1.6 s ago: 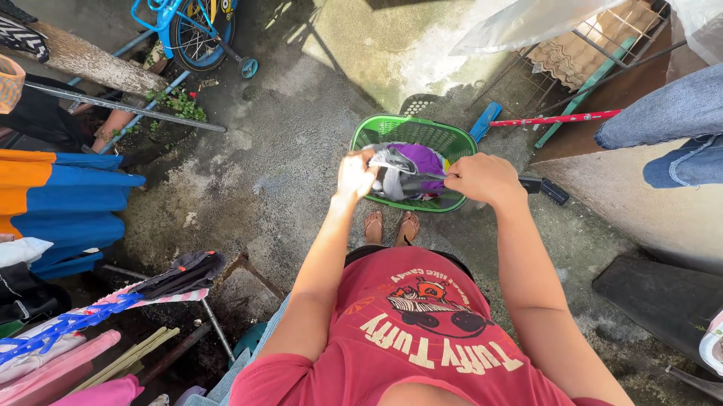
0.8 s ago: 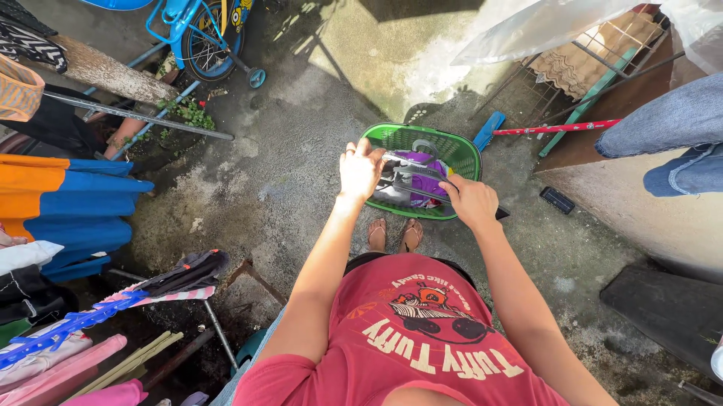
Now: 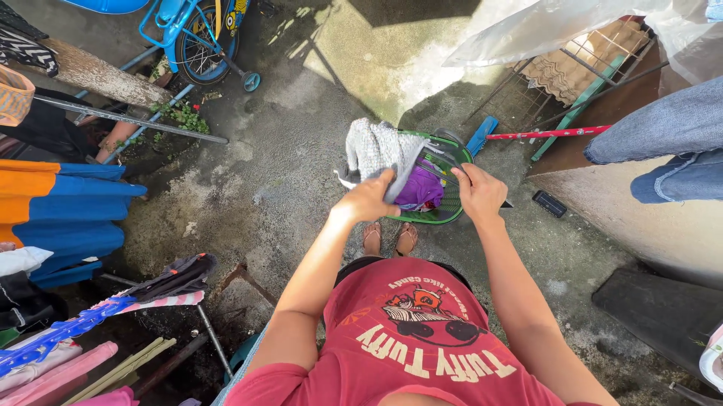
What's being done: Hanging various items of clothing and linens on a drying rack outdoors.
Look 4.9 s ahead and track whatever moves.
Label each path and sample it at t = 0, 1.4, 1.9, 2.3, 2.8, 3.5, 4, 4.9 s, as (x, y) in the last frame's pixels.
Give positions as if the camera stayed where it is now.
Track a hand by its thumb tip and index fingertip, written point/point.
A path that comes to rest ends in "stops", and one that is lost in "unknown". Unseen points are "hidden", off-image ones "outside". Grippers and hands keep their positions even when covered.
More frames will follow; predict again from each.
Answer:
gray fluffy towel: (382, 153) (370, 161) (397, 178) (392, 186) (427, 171) (423, 172) (393, 161) (410, 158)
black plastic hanger: (443, 156) (447, 160) (459, 187) (459, 201) (431, 165) (421, 147) (431, 128) (453, 127)
left hand: (396, 214)/(391, 179) (354, 152)/(330, 139) (382, 168)/(366, 154) (384, 183)/(366, 164) (358, 175)/(336, 167) (357, 160)/(325, 154) (362, 147)/(330, 142) (370, 193)/(369, 178)
right hand: (454, 169)/(462, 168) (455, 169)/(453, 160) (421, 185)/(418, 172) (429, 173)/(432, 166) (510, 135)/(514, 126) (507, 142)/(510, 142) (445, 176)/(452, 153) (475, 164)/(474, 153)

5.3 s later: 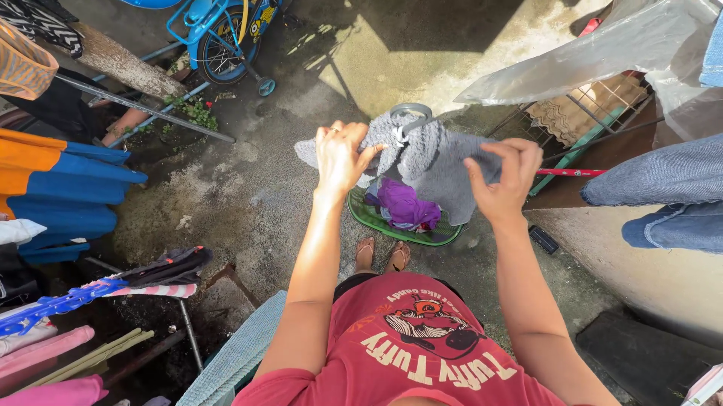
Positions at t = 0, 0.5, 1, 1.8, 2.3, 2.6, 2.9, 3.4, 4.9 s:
gray fluffy towel: (416, 160) (357, 145) (240, 181) (115, 206) (162, 216) (224, 249) (252, 311) outside (215, 384)
black plastic hanger: (411, 117) (353, 127) (190, 162) outside (40, 238) (107, 268) (145, 362) outside hidden
left hand: (380, 147)/(364, 137) (333, 160)/(318, 148) (226, 189)/(204, 190) (63, 211)/(28, 222) (116, 225)/(111, 226) (174, 253)/(164, 248) (206, 330)/(195, 321) outside (355, 260)/(343, 252)
right hand: (458, 169)/(474, 145) (374, 156)/(383, 144) (263, 178)/(261, 171) (120, 196)/(105, 195) (156, 210)/(144, 212) (220, 245)/(204, 242) (254, 308)/(231, 303) (141, 401)/(106, 402) (354, 268)/(346, 255)

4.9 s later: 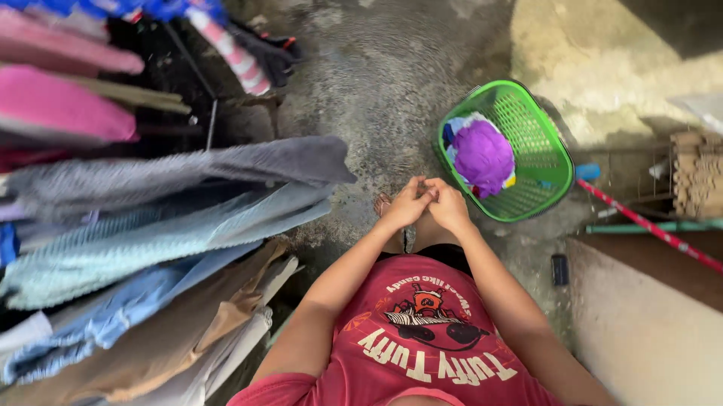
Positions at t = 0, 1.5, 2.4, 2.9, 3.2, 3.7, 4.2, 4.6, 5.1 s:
purple tank top: (482, 156) (507, 151) (400, 5) outside outside outside outside outside outside
left hand: (434, 192)/(422, 175) (495, 171)/(495, 175) (404, 29)/outside outside outside outside outside outside outside
right hand: (427, 198)/(426, 182) (492, 187)/(494, 184) (431, 58)/(413, 25) outside outside outside outside outside outside

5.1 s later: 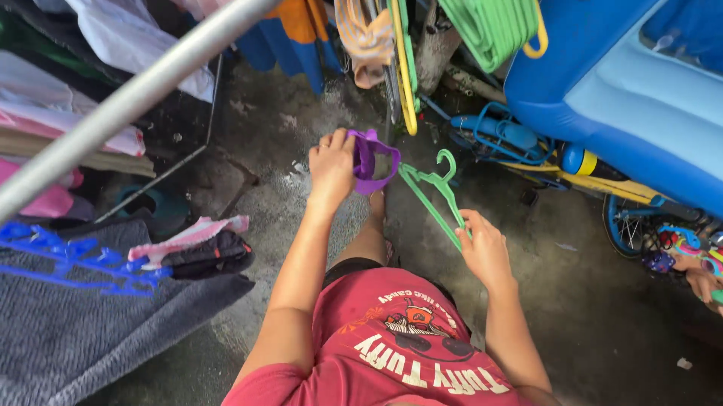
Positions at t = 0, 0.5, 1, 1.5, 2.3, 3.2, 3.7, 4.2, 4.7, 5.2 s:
purple tank top: (372, 161) (330, 233) (271, 222) (264, 225) (202, 364) outside (162, 155) stops
green plastic hanger: (433, 192) (335, 202) (288, 233) (246, 250) (203, 320) (18, 288) (4, 289) stops
left hand: (348, 168)/(350, 136) (321, 212)/(310, 210) (255, 270)/(242, 266) (212, 283)/(205, 284) (149, 361)/(95, 364) outside/(27, 371) (272, 381)/(283, 372) (340, 397)/(342, 390) (358, 348)/(366, 335) (359, 370)/(365, 363)
right hand: (459, 230)/(464, 214) (388, 225)/(391, 216) (296, 211)/(291, 197) (301, 166)/(297, 161) (260, 356)/(238, 338) (67, 368)/(33, 341) (276, 379)/(276, 360) (333, 392)/(340, 389) (347, 362)/(350, 362) (369, 361)/(361, 358)

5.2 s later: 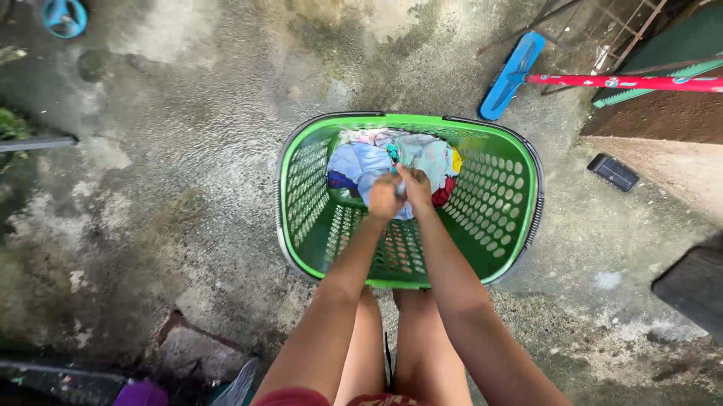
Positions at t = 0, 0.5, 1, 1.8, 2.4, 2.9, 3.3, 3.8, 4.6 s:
pale blue garment with teal patterned lining: (412, 169) (411, 262) outside outside outside hidden hidden hidden hidden
left hand: (409, 186)/(400, 175) (360, 233)/(352, 222) unknown
right hand: (402, 164)/(402, 175) (438, 278)/(428, 256) unknown

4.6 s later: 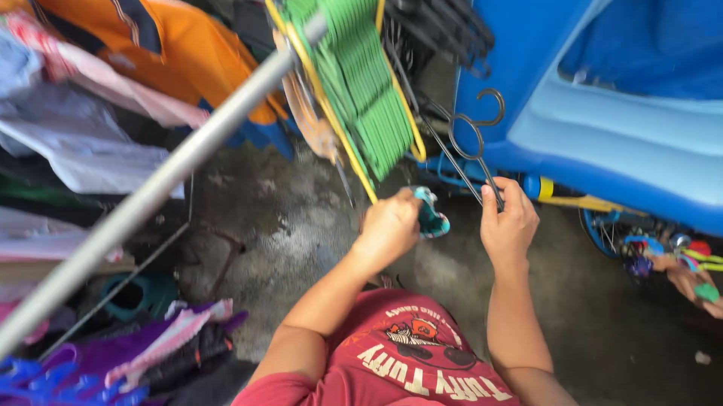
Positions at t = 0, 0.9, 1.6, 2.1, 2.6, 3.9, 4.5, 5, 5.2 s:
pale blue garment with teal patterned lining: (429, 214) (285, 282) (267, 337) (256, 371) (300, 362) (153, 346) stops
thin black hanger with ring: (463, 141) (331, 292) outside outside outside outside outside hidden hidden
blue clip hanger with socks: (62, 386) (62, 386) (62, 386) (62, 386) (62, 386) (75, 293) (194, 196) (205, 192) (205, 192)
left hand: (412, 223)/(416, 210) (290, 329)/(286, 329) outside outside outside outside (208, 364)/(139, 344) outside outside
right hand: (486, 184)/(494, 183) (345, 301)/(343, 298) (231, 359)/(214, 360) outside outside (118, 395)/(76, 389) (164, 367)/(144, 344) outside outside

